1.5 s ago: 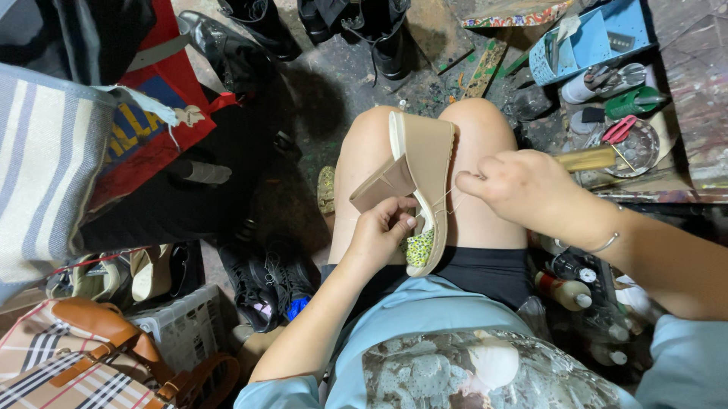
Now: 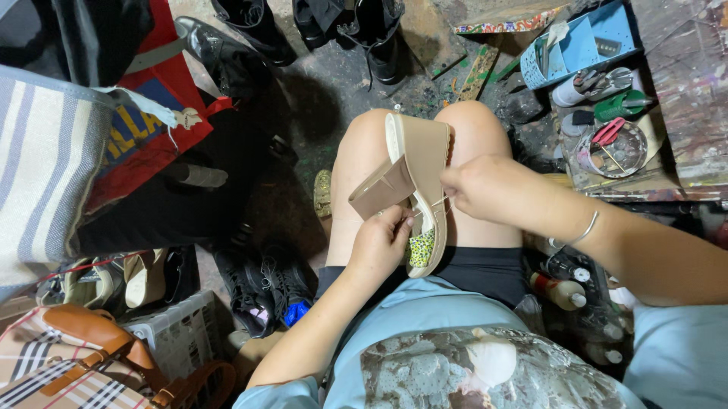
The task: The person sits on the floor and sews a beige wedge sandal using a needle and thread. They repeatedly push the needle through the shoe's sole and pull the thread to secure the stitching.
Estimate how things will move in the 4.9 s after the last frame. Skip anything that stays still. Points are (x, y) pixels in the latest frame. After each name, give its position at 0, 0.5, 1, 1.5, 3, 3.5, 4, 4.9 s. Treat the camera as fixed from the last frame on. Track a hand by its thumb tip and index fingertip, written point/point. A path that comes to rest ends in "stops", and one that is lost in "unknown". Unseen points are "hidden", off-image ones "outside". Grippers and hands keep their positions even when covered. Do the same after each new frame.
wooden-handled sewing awl: (551, 181) (539, 186) (527, 191) (543, 178) (515, 165) (508, 165) (505, 171) (511, 175)
white sewing thread: (437, 203) (436, 204) (435, 200) (438, 214) (402, 216) hidden hidden hidden
left hand: (412, 220)/(410, 218) (399, 227)/(392, 225) (412, 225)/(409, 218) (412, 226)/(409, 220) (370, 232)/(372, 232) (385, 228)/(385, 226) (383, 208)/(375, 211) (380, 198)/(371, 201)
right hand: (462, 196)/(451, 192) (437, 196)/(436, 192) (441, 193)/(439, 184) (453, 212)/(448, 206) (435, 196)/(439, 191) (419, 196)/(423, 187) (420, 200)/(420, 193) (426, 200)/(430, 194)

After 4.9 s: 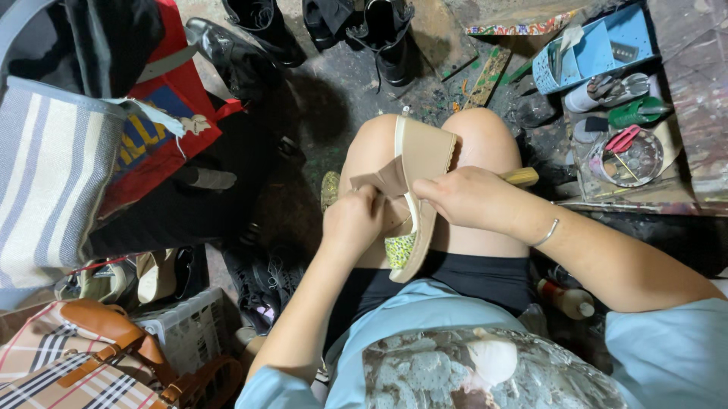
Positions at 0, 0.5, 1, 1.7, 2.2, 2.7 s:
wooden-handled sewing awl: (514, 178) (515, 174) (516, 170) (464, 200) (464, 199) (457, 202)
white sewing thread: hidden (394, 218) (454, 198) hidden hidden hidden
left hand: (383, 200)/(374, 203) (255, 242)/(248, 239) (424, 236)/(406, 212) (417, 237)/(403, 204) (419, 236)/(405, 203) (422, 236)/(409, 205)
right hand: (428, 203)/(431, 197) (529, 179)/(529, 171) (528, 139)/(541, 134) (480, 209)/(424, 206) stops

